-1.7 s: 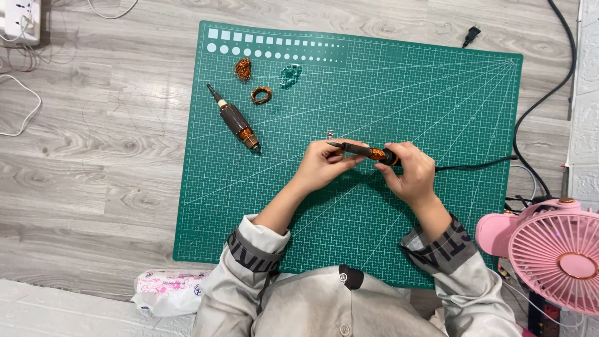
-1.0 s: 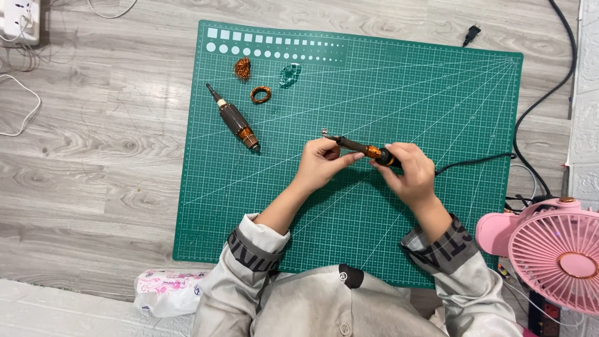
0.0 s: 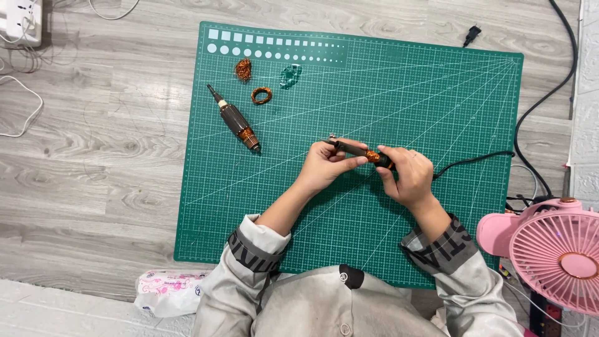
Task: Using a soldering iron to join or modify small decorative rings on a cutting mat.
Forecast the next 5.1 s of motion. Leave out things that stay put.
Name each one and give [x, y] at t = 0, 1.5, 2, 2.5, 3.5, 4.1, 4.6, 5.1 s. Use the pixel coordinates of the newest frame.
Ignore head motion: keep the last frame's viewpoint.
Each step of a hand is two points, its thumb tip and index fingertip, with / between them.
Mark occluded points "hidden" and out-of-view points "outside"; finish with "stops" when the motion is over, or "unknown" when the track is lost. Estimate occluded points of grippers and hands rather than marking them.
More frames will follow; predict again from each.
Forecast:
left hand: [365, 164]/[363, 148] [362, 156]/[360, 146] [368, 158]/[357, 154] [364, 159]/[355, 157] [366, 160]/[364, 147] [365, 156]/[365, 149] [363, 158]/[360, 151] [360, 158]/[358, 148]
right hand: [375, 170]/[379, 145] [375, 160]/[391, 143] [380, 163]/[388, 137] [387, 163]/[388, 138] [378, 160]/[386, 144] [378, 165]/[390, 141] stops

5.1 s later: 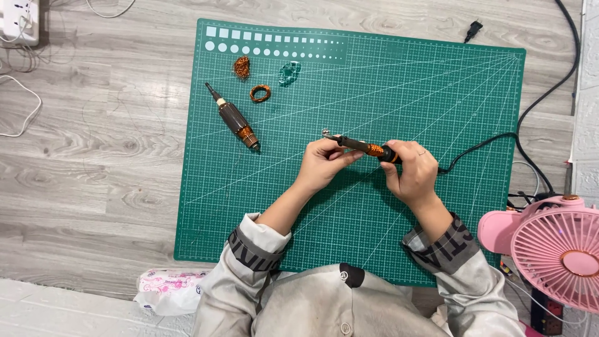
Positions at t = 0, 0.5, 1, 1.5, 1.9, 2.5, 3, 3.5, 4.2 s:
left hand: [360, 156]/[358, 146] [359, 156]/[355, 146] [362, 155]/[356, 145] [362, 151]/[356, 146] [364, 152]/[357, 146] [370, 150]/[362, 148] [358, 149]/[358, 146] [357, 157]/[358, 150] [358, 162]/[354, 160]
right hand: [379, 165]/[388, 139] [376, 157]/[391, 137] [375, 163]/[382, 140] [367, 154]/[377, 142] [373, 158]/[379, 145] [370, 155]/[375, 142] [373, 157]/[379, 141] [378, 159]/[383, 143] [378, 165]/[379, 147]

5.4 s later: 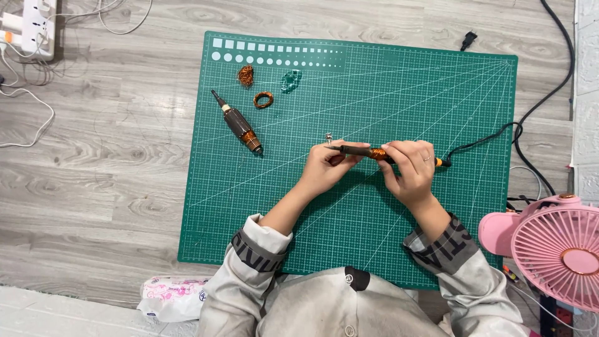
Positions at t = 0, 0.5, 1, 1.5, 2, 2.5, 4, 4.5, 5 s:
black and orange soldering iron: [386, 155] [386, 154] [386, 155] [383, 155] [380, 147] [381, 147] [376, 148] stops
left hand: [364, 158]/[368, 149] [361, 158]/[364, 147] [365, 165]/[364, 147] [367, 161]/[365, 149] [361, 153]/[358, 141] [356, 150]/[356, 137] [356, 148]/[352, 139] stops
right hand: [377, 158]/[382, 143] [379, 162]/[388, 148] [379, 163]/[387, 149] [375, 164]/[383, 148] [378, 151]/[389, 134] [378, 156]/[391, 136] [376, 158]/[386, 138] stops

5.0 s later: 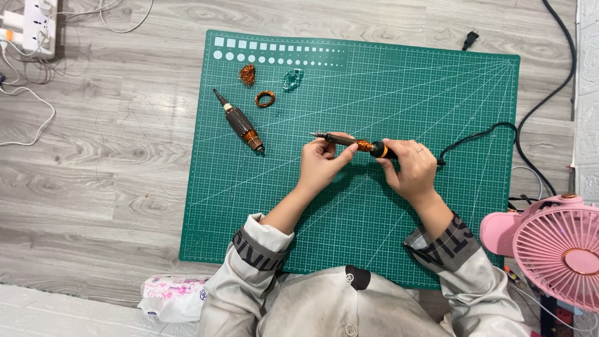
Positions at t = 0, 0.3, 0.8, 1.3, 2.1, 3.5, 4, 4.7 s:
left hand: [356, 149]/[352, 141] [356, 148]/[352, 141] [357, 150]/[352, 140] [360, 156]/[358, 138] [360, 154]/[359, 135] [358, 151]/[359, 148] [353, 144]/[352, 147] [351, 144]/[339, 163]
right hand: [376, 158]/[385, 139] [377, 158]/[385, 138] [378, 162]/[385, 138] [382, 163]/[384, 141] [379, 155]/[393, 136] [383, 163]/[391, 138] [384, 163]/[392, 138] [384, 167]/[393, 143]

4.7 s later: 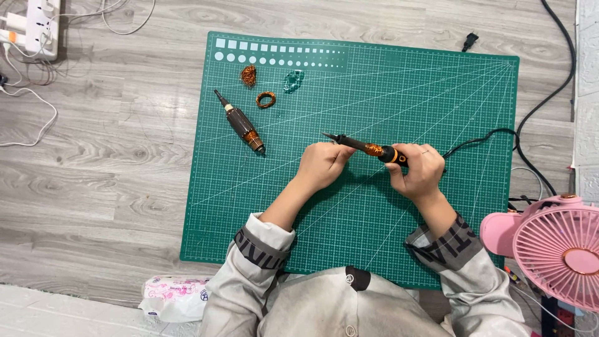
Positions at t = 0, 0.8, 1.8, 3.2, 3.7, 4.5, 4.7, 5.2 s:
black and orange soldering iron: [385, 153] [384, 162] [382, 157] [390, 145] [393, 146] [417, 135] [416, 134] [410, 139]
left hand: [352, 145]/[340, 164] [358, 153]/[360, 147] [354, 148]/[354, 150] [363, 155]/[363, 155] [365, 159]/[363, 155] [218, 202]/[218, 202] [151, 223]/[144, 207] [315, 215]/[308, 172]
right hand: [385, 168]/[394, 144] [385, 170]/[388, 155] [374, 164]/[388, 147] [386, 152]/[382, 135] [392, 152]/[371, 133] [419, 144]/[404, 120] [415, 145]/[406, 121] [409, 147]/[397, 126]

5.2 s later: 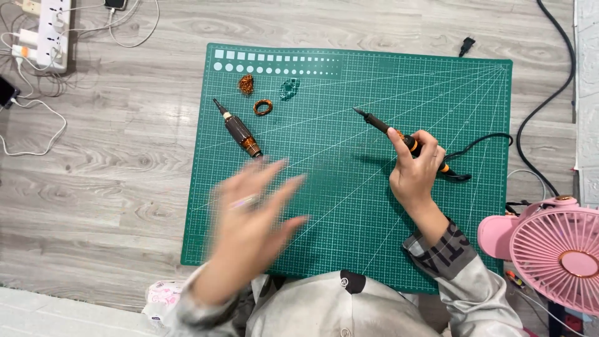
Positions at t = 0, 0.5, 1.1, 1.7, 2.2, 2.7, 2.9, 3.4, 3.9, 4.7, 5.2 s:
black and orange soldering iron: [404, 139] [397, 142] [385, 142] [388, 147] [385, 144] [386, 144] [388, 144] [391, 144] [390, 145] [384, 156] [377, 151]
left hand: [306, 214]/[297, 173] [375, 141]/[367, 127] [370, 146]/[365, 138] [370, 154]/[368, 141] [366, 147]/[363, 136] [369, 147]/[366, 136] [371, 146]/[368, 135] [374, 147]/[371, 135] [371, 152]/[369, 140] [361, 160]/[363, 147] [355, 157]/[358, 143]
right hand: [405, 147]/[390, 126] [400, 150]/[381, 130] [388, 151]/[386, 129] [392, 211]/[384, 191] [467, 310]/[459, 307] [453, 283]/[457, 281] [450, 290]/[454, 291] [457, 314]/[459, 312] [468, 331]/[468, 327] [523, 332]/[527, 317] outside

